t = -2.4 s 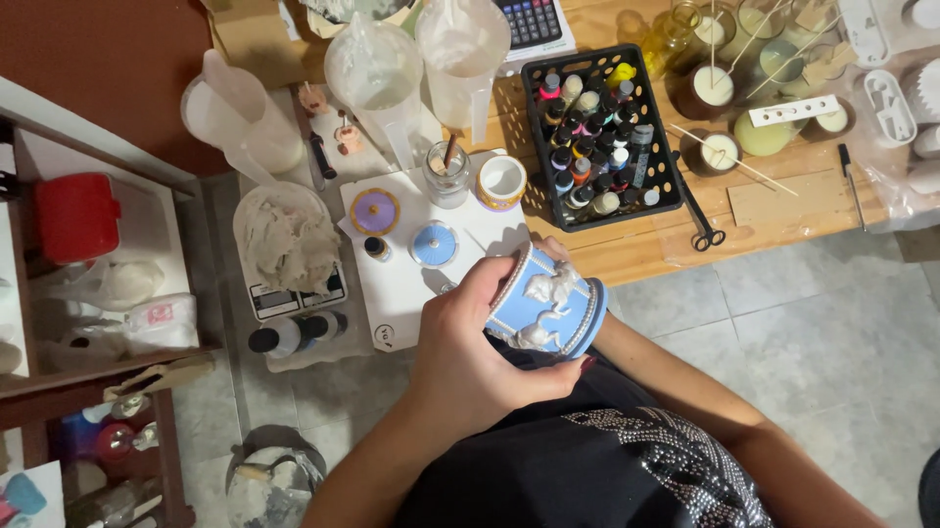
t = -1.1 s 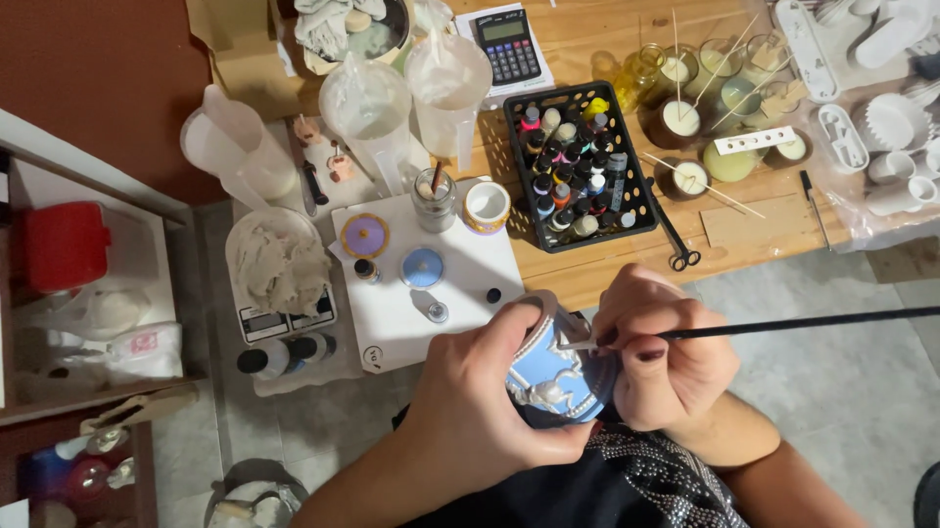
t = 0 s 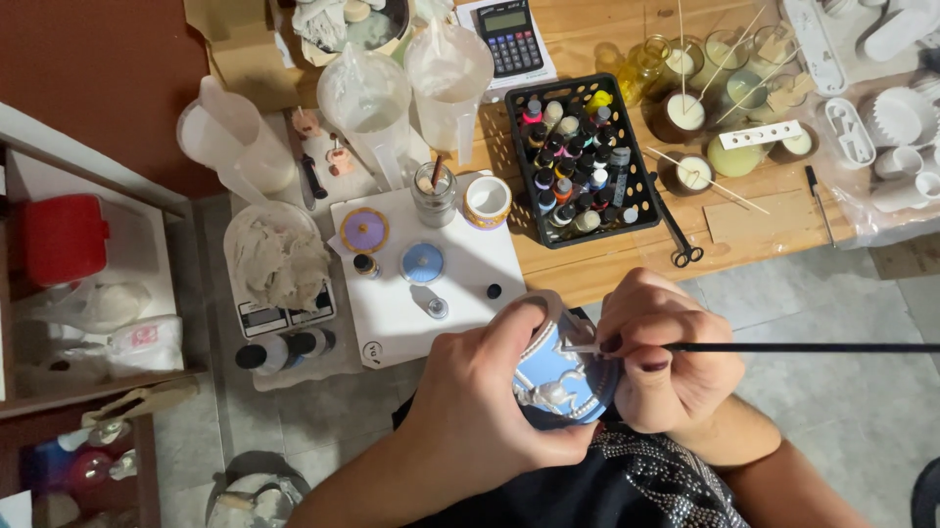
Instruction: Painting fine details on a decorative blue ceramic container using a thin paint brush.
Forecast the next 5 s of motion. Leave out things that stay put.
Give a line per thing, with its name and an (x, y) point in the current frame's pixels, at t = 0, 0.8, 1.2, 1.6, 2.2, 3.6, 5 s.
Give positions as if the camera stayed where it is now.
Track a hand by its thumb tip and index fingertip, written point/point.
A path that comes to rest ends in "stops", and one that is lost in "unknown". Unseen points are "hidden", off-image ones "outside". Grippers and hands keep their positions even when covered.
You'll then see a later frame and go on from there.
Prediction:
blue ceramic container with white horse relief: (562, 367) (562, 367) (562, 367) (561, 367) (561, 366) (556, 365) (506, 326)
thin black paint brush: (752, 348) (753, 340) (756, 348) (759, 346) (761, 371) (756, 394) (651, 263)
left hand: (589, 414)/(560, 328) (588, 419)/(561, 325) (587, 417)/(561, 327) (588, 416)/(564, 323) (591, 423)/(566, 331) (586, 423)/(553, 325) (542, 382)/(496, 281)
right hand: (637, 353)/(634, 336) (640, 350)/(635, 335) (644, 359)/(635, 341) (645, 354)/(638, 339) (669, 373)/(660, 348) (646, 379)/(643, 353) (639, 271)/(638, 268)

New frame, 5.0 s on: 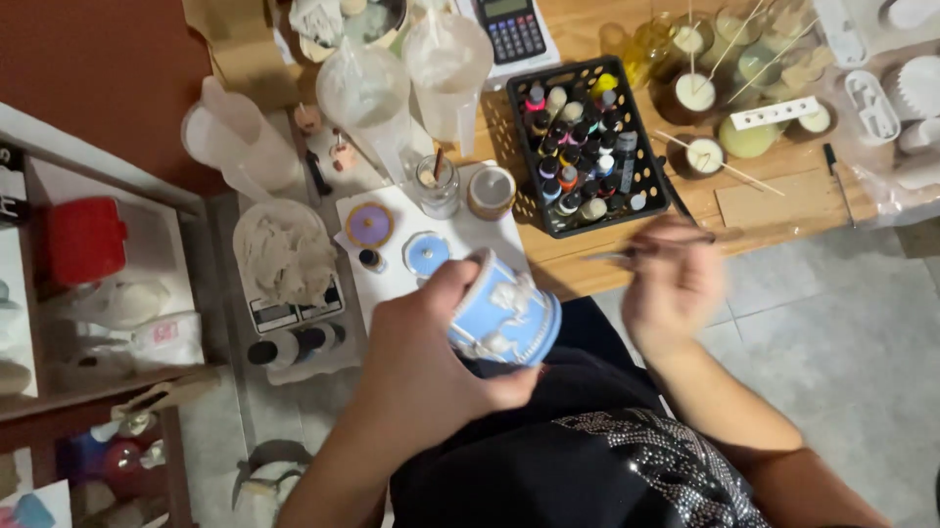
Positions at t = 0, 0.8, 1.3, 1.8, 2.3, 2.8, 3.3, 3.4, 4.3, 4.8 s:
blue ceramic container with white horse relief: (504, 312) (504, 310) (511, 318) (561, 345) (572, 356) (571, 358) (572, 357) (572, 359) (544, 323) (543, 323)
thin black paint brush: (654, 248) (578, 252) (551, 254) (812, 331) (816, 341) (810, 349) (809, 355) (807, 361) (793, 435) (777, 441)
left hand: (540, 368)/(494, 268) (539, 362)/(495, 273) (540, 374)/(503, 276) (579, 426)/(560, 315) (597, 435)/(572, 321) (598, 433)/(571, 321) (595, 433)/(569, 323) (596, 432)/(569, 323) (561, 400)/(549, 301) (559, 401)/(556, 296)
right hand: (642, 256)/(640, 254) (502, 300)/(501, 283) (555, 253)/(552, 256) (705, 327)/(756, 311) (673, 335)/(727, 331) (664, 338)/(724, 337) (665, 340)/(723, 339) (667, 342)/(728, 340) (620, 353)/(688, 362) (621, 363)/(688, 368)

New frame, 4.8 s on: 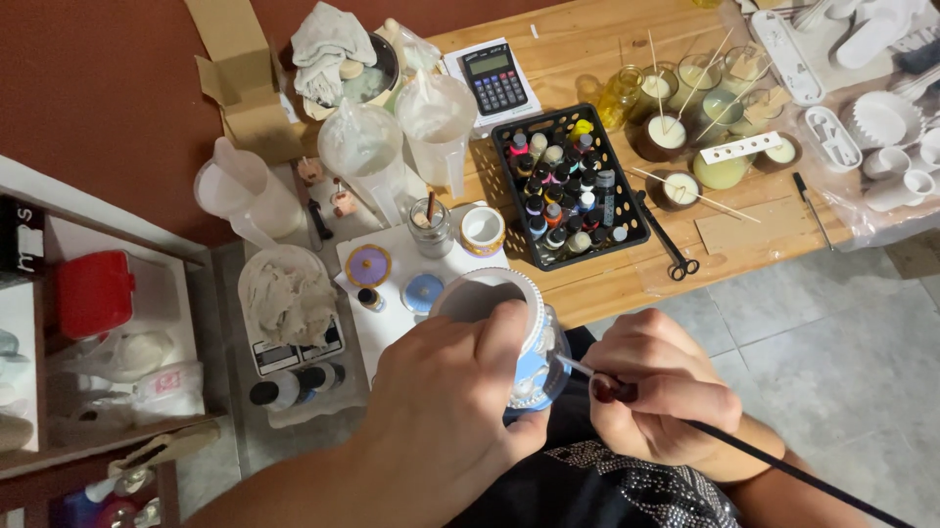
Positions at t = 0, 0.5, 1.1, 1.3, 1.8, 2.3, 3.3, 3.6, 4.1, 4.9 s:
blue ceramic container with white horse relief: (517, 343) (511, 336) (509, 335) (513, 336) (533, 362) (529, 365) (452, 346) (453, 347) (466, 356) (515, 405)
thin black paint brush: (734, 443) (745, 393) (742, 383) (745, 385) (753, 441) (740, 442) (511, 310) (510, 314) (543, 288) (711, 432)
left hand: (536, 418)/(527, 317) (531, 410)/(525, 322) (529, 412)/(528, 319) (530, 415)/(524, 316) (567, 429)/(537, 326) (559, 431)/(532, 327) (475, 399)/(448, 326) (477, 400)/(449, 322) (487, 417)/(466, 333) (521, 493)/(524, 380)
right hand: (591, 378)/(648, 377) (595, 365)/(650, 360) (595, 363)/(648, 354) (597, 366)/(651, 358) (623, 392)/(697, 398) (606, 395)/(677, 394) (504, 317)/(503, 312) (508, 325)/(502, 316) (543, 292)/(541, 285) (626, 431)/(639, 413)

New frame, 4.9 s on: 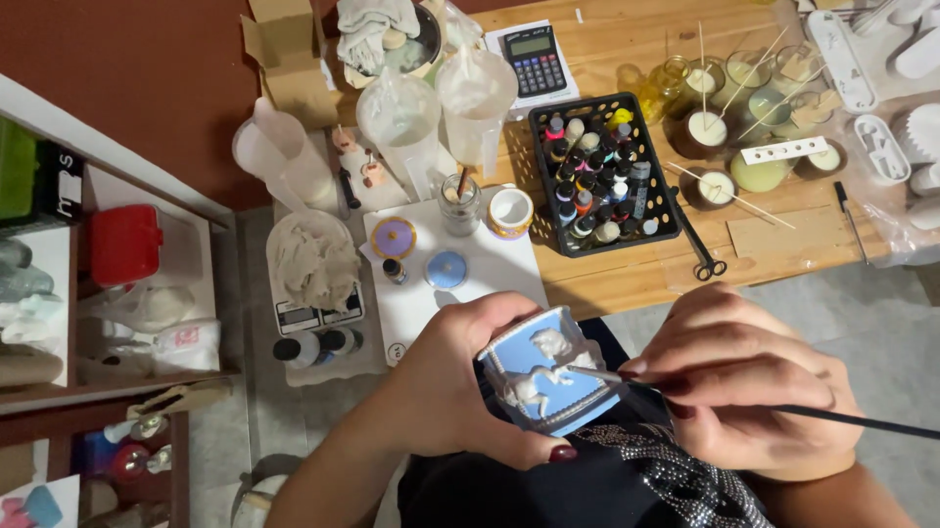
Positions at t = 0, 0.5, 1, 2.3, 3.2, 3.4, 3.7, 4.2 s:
blue ceramic container with white horse relief: (546, 373) (542, 369) (544, 368) (542, 364) (548, 368) (546, 366) (531, 353) (466, 332)
thin black paint brush: (755, 403) (747, 394) (751, 399) (742, 454) (759, 407) (758, 400) (774, 328) (532, 297)
left hand: (549, 454)/(557, 350) (553, 450)/(556, 345) (555, 447)/(556, 345) (557, 440)/(556, 337) (548, 449)/(557, 338) (545, 448)/(555, 341) (527, 432)/(536, 333) (484, 392)/(465, 306)
right hand: (665, 398)/(680, 383) (656, 394)/(666, 378) (656, 402)/(668, 381) (634, 435)/(663, 404) (668, 398)/(692, 385) (665, 390)/(682, 381) (720, 328)/(729, 326) (522, 306)/(525, 306)

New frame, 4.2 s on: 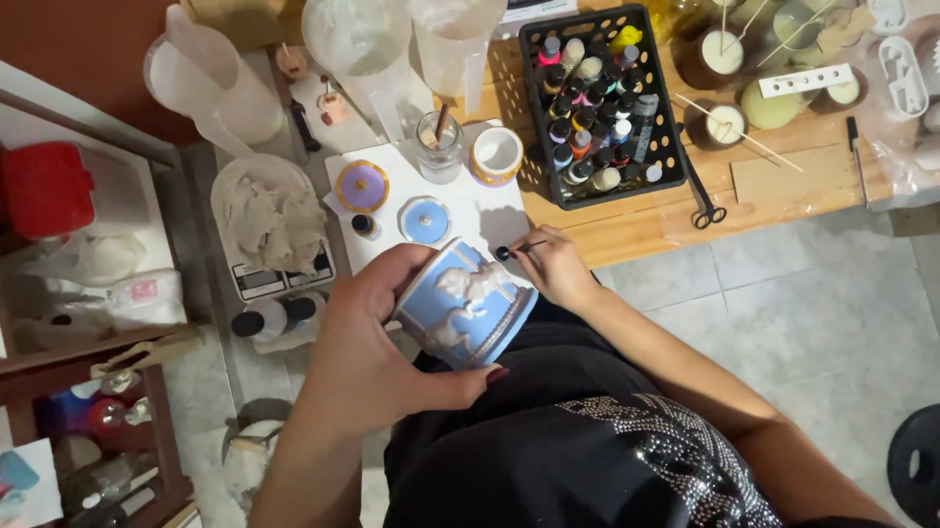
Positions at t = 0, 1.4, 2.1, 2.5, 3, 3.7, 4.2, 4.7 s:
blue ceramic container with white horse relief: (466, 307) (560, 344) (558, 341) (560, 340) (558, 342) (552, 245) (524, 281) (549, 299)
thin black paint brush: (529, 245) (859, 386) (808, 368) (812, 365) (801, 366) (694, 306) (894, 427) (900, 465)
left hand: (488, 378)/(463, 274) (592, 430)/(570, 305) (595, 428)/(567, 302) (594, 429)/(567, 302) (595, 432)/(569, 305) (488, 264)/(516, 229) (522, 364)/(529, 366) (551, 385)/(555, 370)
right hand: (518, 255)/(521, 255) (729, 363)/(760, 353) (671, 351)/(692, 343) (672, 347)/(694, 342) (668, 347)/(689, 339) (659, 281)/(637, 225) (848, 428)/(863, 400) (773, 449)/(778, 445)

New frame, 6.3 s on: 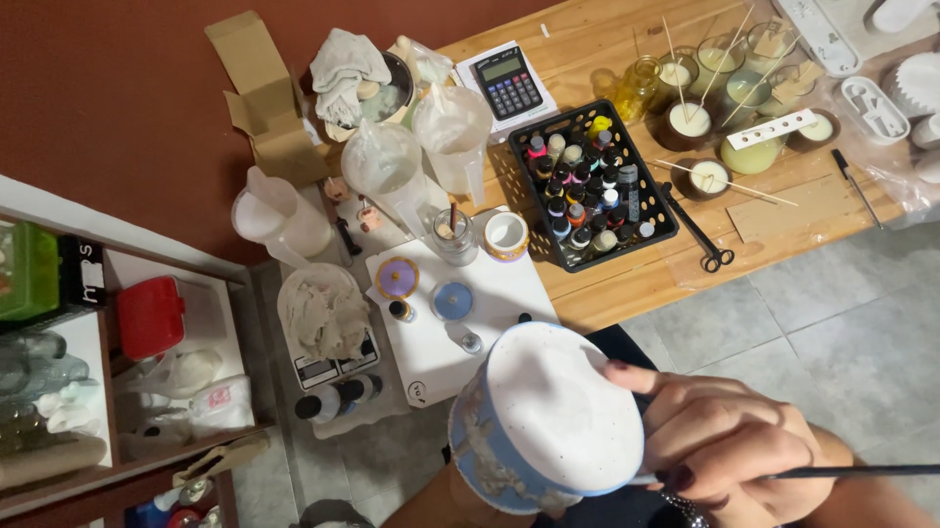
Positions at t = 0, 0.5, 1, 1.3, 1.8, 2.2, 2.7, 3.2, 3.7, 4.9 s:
blue ceramic container with white horse relief: (546, 418) (444, 317) (464, 323) (470, 316) (459, 302) (462, 303) (481, 322) (487, 325) (489, 333) (377, 332)
thin black paint brush: (793, 472) (576, 280) (526, 321) (565, 297) (658, 239) (740, 376) (733, 409) (740, 412) (739, 422) (471, 343)
left hand: (421, 499)/(443, 481) (440, 378)/(430, 333) (443, 367)/(444, 341) (447, 364)/(451, 333) (448, 370)/(435, 312) (482, 378)/(437, 311) (492, 395)/(455, 331) (496, 400)/(454, 338) (499, 407)/(456, 344) (365, 381)/(357, 362)
right hand: (714, 495)/(708, 483) (563, 298)/(560, 288) (526, 326)/(525, 319) (527, 326)/(525, 317) (638, 248)/(625, 236) (649, 380)/(644, 369) (629, 392)/(632, 378) (634, 392)/(636, 378) (631, 407)/(631, 391) (465, 353)/(462, 347)

